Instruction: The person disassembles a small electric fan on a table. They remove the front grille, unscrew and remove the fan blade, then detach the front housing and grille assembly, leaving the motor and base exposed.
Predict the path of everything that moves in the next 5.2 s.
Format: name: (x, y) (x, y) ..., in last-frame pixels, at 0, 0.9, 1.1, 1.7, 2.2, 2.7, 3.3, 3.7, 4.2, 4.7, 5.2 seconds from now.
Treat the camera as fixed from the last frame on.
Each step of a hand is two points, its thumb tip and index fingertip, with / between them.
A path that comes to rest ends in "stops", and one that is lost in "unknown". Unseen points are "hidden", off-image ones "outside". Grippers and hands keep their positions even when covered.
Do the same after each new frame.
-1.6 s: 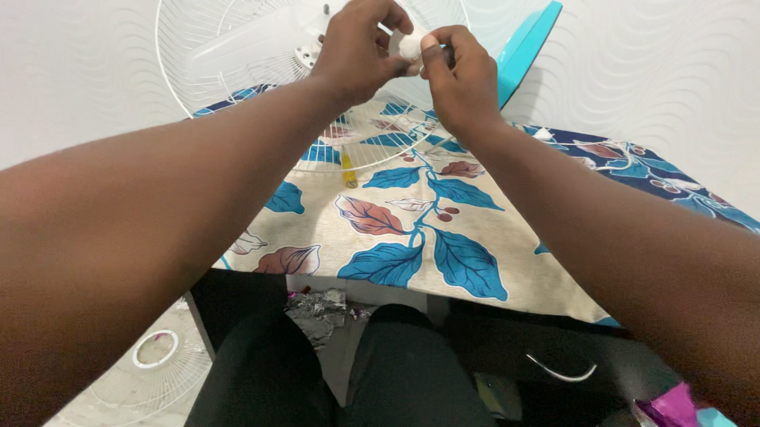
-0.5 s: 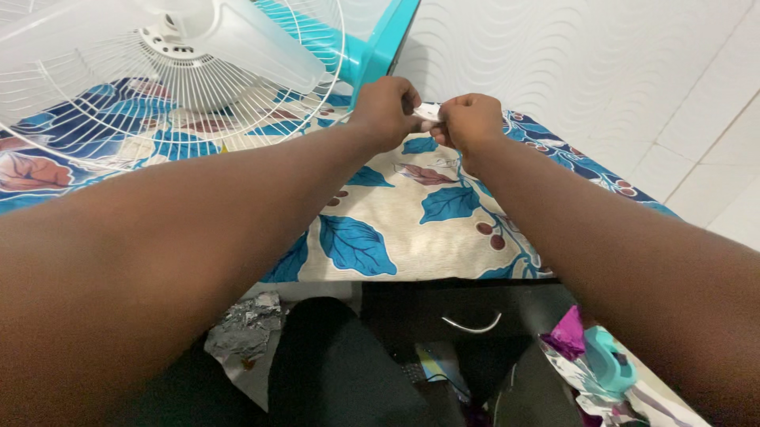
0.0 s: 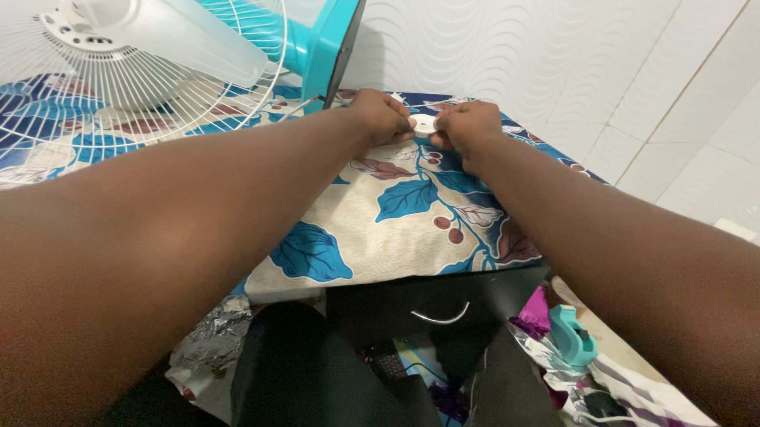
small white round blade cap: (424, 123) (503, 131) (510, 130) (508, 130) (505, 137) (493, 140) (493, 140) (493, 140) (493, 140) (493, 140) hidden
translucent plastic fan blade: (109, 12) (109, 12) (109, 12) (109, 12) (109, 12) (109, 12) (109, 12) (109, 12) (109, 12) (109, 12) (129, 17)
left hand: (414, 123)/(410, 119) (485, 132)/(484, 133) (492, 133)/(493, 130) (493, 137)/(491, 138) (471, 130)/(468, 127) (425, 126)/(419, 128) (372, 101)/(371, 105) (321, 51)/(327, 55) outside (33, 0)/(39, 7) outside/(56, 14)
right hand: (437, 122)/(438, 121) (508, 132)/(508, 130) (515, 129)/(514, 128) (516, 134)/(513, 132) (519, 136)/(518, 134) (510, 120)/(513, 122) (383, 87)/(385, 93) (334, 55)/(336, 66) (252, 19)/(255, 1) (165, 31)/(177, 5) (129, 11)/(113, 27)

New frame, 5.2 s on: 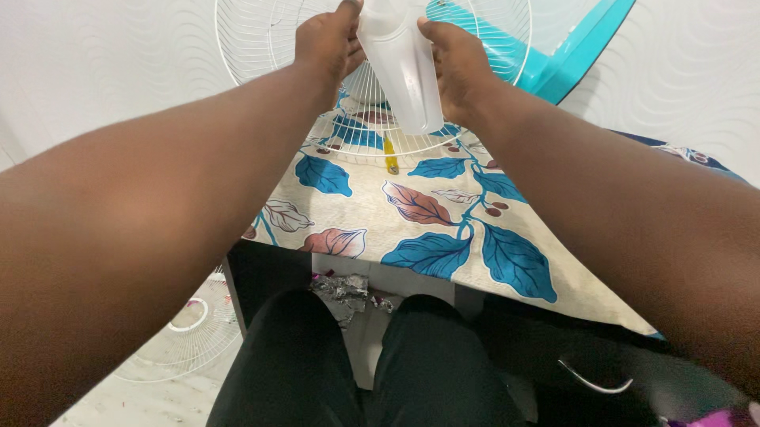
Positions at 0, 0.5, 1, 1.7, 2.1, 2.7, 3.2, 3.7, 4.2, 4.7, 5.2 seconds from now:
translucent plastic fan blade: (389, 26) (389, 18) (391, 18) (394, 15) (393, 14) (390, 16) (392, 9) (396, 17) (399, 6) (394, 17) (394, 4)
left hand: (358, 2)/(364, 23) (366, 3)/(380, 10) (371, 2)/(381, 16) outside/(381, 17) outside/(383, 14) outside/(381, 9) outside/(380, 3) outside/(381, 12) outside/(376, 11) outside/(371, 8) outside
right hand: (423, 24)/(399, 35) (427, 17)/(396, 12) (413, 34)/(391, 14) (415, 32)/(402, 5) (412, 31)/(391, 12) (404, 39)/(388, 26) (406, 30)/(381, 28) (408, 38)/(388, 44) (409, 33)/(394, 32) (411, 49)/(393, 55) (411, 40)/(398, 20)

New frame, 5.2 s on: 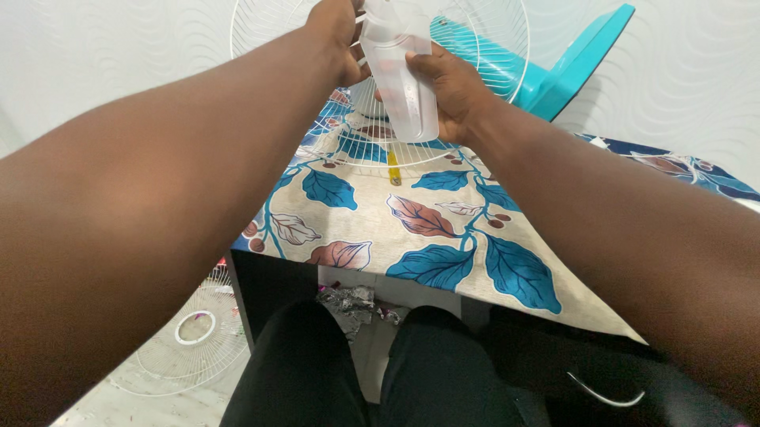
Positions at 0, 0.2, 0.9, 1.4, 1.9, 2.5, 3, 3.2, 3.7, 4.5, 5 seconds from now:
translucent plastic fan blade: (393, 24) (397, 17) (435, 27) (493, 37) (573, 69) (672, 108) outside outside outside outside outside
left hand: outside/(372, 5) outside outside outside/(370, 16) (511, 5)/(469, 32) (565, 35)/(547, 63) (658, 78)/(638, 102) (697, 85)/(670, 111) (693, 141)/(661, 152) (665, 154)/(641, 176) (643, 166)/(624, 174)
right hand: (411, 58)/(398, 38) (410, 51)/(397, 33) (454, 58)/(444, 56) (500, 55)/(499, 74) (556, 82)/(561, 105) (631, 101)/(643, 146) (718, 149)/(702, 178) (753, 162)/(750, 203) outside outside outside

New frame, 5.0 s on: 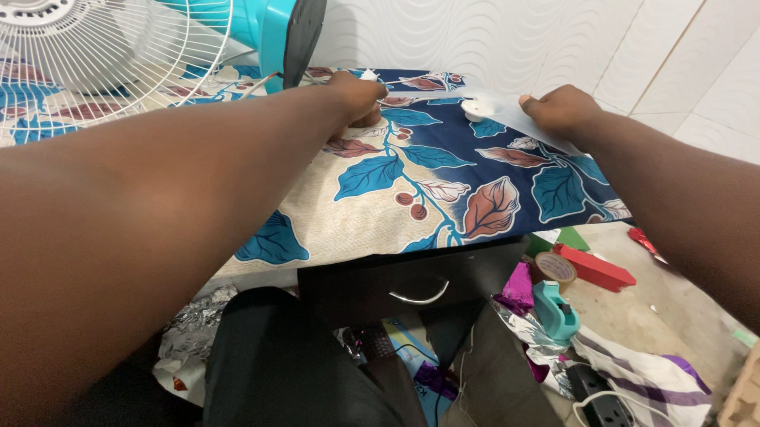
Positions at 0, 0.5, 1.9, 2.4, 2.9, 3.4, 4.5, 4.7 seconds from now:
translucent plastic fan blade: (473, 93) (474, 95) (462, 96) (451, 107) (451, 107) (451, 107) hidden hidden
white plastic grille lock nut: outside outside outside outside outside outside (22, 6) (37, 9)
left hand: (383, 90)/(376, 102) (361, 87)/(347, 94) (379, 83)/(364, 81) (403, 88)/(386, 72) (352, 32)/(350, 17) (173, 2)/outside (9, 23)/outside (6, 21)/outside
right hand: (523, 101)/(540, 121) (518, 103)/(534, 115) (510, 110)/(520, 110) (473, 92)/(490, 69) (378, 43)/(390, 25) (207, 24)/(215, 12) (58, 21)/outside (65, 21)/(72, 7)

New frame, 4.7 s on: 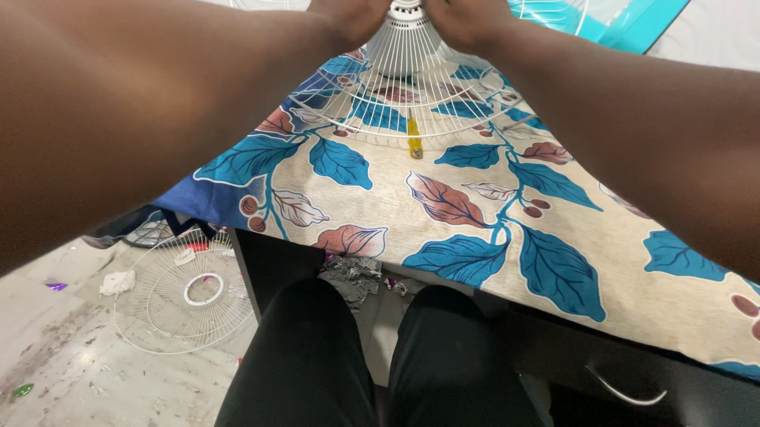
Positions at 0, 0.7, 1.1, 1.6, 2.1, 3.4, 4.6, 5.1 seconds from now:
left hand: (385, 12)/(373, 7) (385, 8)/outside (394, 11)/outside (390, 22)/outside (387, 28)/outside (384, 29)/outside (383, 24)/outside (392, 26)/outside

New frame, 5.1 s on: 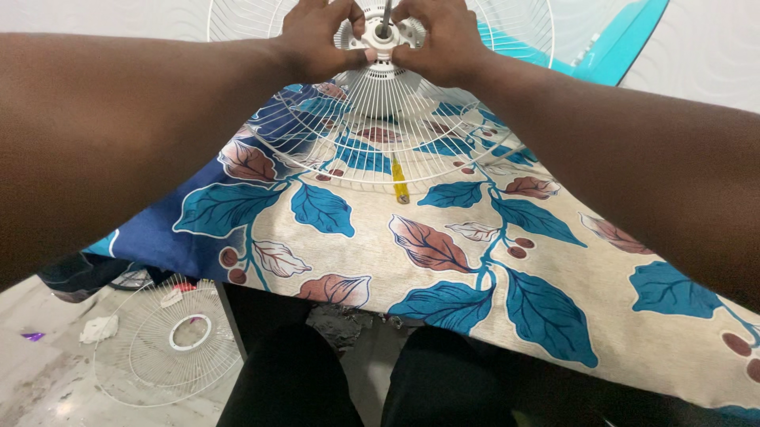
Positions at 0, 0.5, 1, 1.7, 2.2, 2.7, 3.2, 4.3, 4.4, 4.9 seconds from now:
left hand: (373, 64)/(358, 31) (366, 67)/(365, 19) (364, 58)/(376, 16) (373, 64)/(364, 22) (375, 64)/(361, 27) (375, 63)/(358, 32) (378, 63)/(358, 37) (374, 61)/(366, 26) (377, 62)/(365, 27) (379, 60)/(358, 32)
right hand: (397, 57)/(399, 19) (406, 53)/(401, 18) (407, 46)/(400, 19) (398, 56)/(412, 30) (381, 66)/(413, 34) (395, 63)/(405, 26) (404, 43)/(394, 19) (405, 39)/(410, 29) (406, 39)/(412, 26) (391, 64)/(405, 24)

